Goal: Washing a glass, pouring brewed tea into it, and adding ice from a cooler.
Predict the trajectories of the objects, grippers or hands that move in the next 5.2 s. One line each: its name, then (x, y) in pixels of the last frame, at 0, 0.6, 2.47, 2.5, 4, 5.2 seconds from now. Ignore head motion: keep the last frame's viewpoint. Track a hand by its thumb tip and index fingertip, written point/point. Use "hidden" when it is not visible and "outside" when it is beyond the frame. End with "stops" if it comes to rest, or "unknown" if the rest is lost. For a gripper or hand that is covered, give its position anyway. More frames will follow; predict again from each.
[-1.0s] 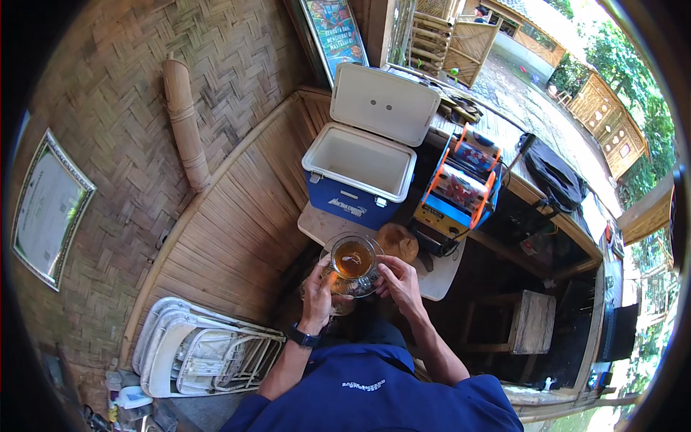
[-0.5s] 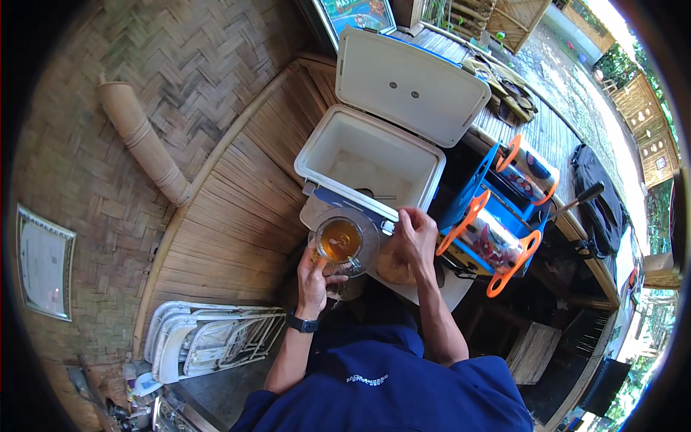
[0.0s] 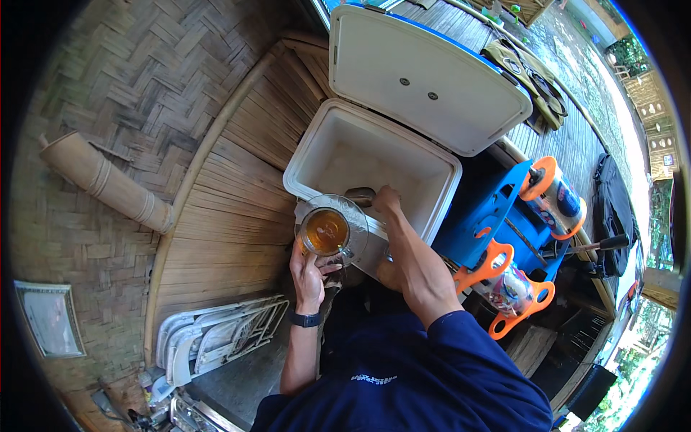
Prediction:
glass mug of tea: (326, 231) (309, 232) (291, 236) (291, 237) (292, 207) (291, 213)
clear glass saucer: (331, 232) (317, 225) (300, 228) (300, 229) (297, 216) (297, 221)
metal ice scoop: (362, 197) (369, 204) (340, 191) (340, 191) (306, 195) (289, 213)
chunk of ice: hidden hidden (324, 189) (324, 190) (308, 194) (279, 226)
left hand: (314, 247)/(310, 231) (298, 246)/(292, 229) (283, 252)/(275, 237) (283, 251)/(276, 237) (284, 232)/(276, 215) (287, 238)/(280, 223)
right hand: (379, 199)/(380, 196) (390, 206)/(390, 202) (350, 197)/(352, 191) (351, 198)/(353, 191) (330, 185)/(335, 173) (311, 198)/(316, 178)

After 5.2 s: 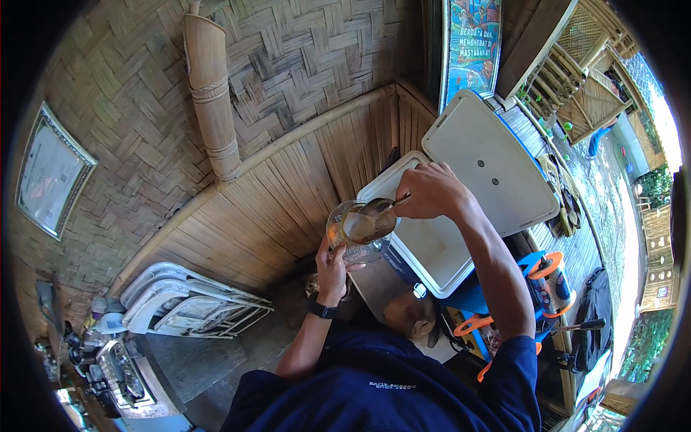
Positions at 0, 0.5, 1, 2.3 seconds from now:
glass mug of tea: (354, 224) (360, 223) (360, 224) (278, 332)
clear glass saucer: (356, 232) (362, 232) (361, 233) (279, 341)
metal ice scoop: (374, 218) (385, 210) (429, 194) hidden
chunk of ice: (357, 226) (359, 224) (358, 224) (278, 327)
left hand: (342, 242)/(338, 228) (345, 241)/(342, 227) (343, 243)/(340, 228) (265, 357)/(259, 338)
right hand: (399, 214)/(403, 202) (415, 207)/(417, 194) (449, 201)/(454, 196) (296, 307)/(294, 302)

